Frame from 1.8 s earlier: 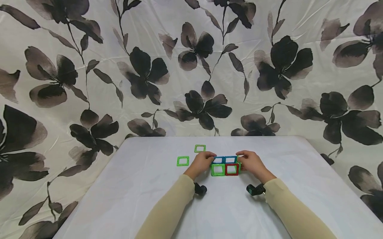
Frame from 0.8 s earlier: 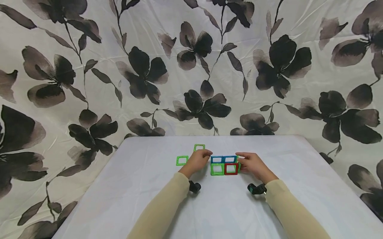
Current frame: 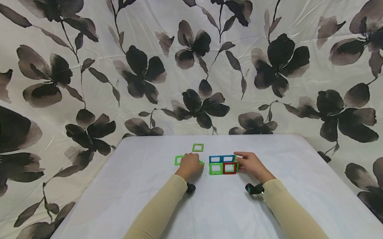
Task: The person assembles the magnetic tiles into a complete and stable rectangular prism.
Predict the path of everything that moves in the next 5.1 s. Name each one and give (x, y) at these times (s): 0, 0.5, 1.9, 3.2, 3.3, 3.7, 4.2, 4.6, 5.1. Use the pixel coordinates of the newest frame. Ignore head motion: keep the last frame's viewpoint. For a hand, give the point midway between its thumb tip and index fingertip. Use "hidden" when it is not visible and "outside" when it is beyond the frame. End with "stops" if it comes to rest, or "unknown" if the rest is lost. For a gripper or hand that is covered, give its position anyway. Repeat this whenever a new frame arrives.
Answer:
green square magnetic tile: (200, 163) (200, 163) (200, 161) (207, 163) stops
left hand: (195, 162) (193, 163) (197, 161) (203, 162) stops

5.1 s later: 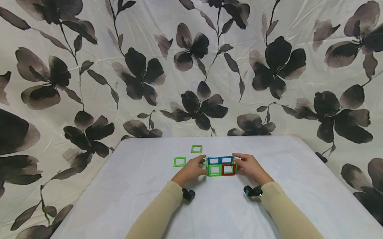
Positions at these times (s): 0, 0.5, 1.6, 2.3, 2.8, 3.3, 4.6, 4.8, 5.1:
green square magnetic tile: (180, 162) (180, 162) (182, 161) (183, 162) (184, 161) (185, 160) (197, 158) (199, 157) (203, 157)
left hand: (201, 163) (194, 160) (180, 161) (179, 162) (179, 160) (181, 160) (192, 158) (195, 158) (199, 157)

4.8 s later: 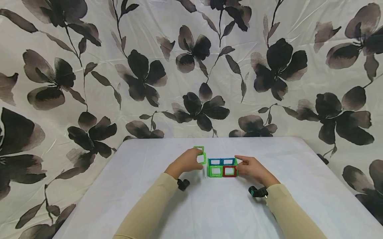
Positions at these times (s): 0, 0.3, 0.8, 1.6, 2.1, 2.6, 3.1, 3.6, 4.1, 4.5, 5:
green square magnetic tile: (201, 158) (205, 158) (212, 160) (220, 161) (223, 161) (226, 162) stops
left hand: (197, 158) (201, 158) (207, 160) (216, 162) (218, 162) (222, 162) stops

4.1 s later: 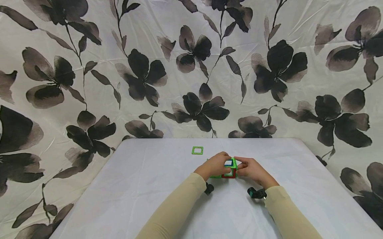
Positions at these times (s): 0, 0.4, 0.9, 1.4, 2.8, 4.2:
left hand: (225, 163) (224, 162) (224, 162) (221, 160) (201, 150) (196, 150)

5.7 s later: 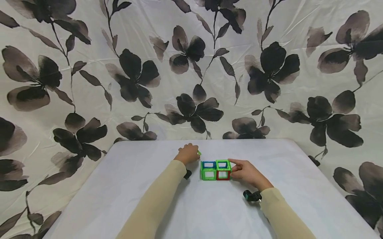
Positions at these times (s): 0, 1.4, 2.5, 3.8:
green square magnetic tile: (197, 153) (206, 156) (209, 164) (209, 164)
left hand: (192, 154) (200, 157) (204, 164) (206, 165)

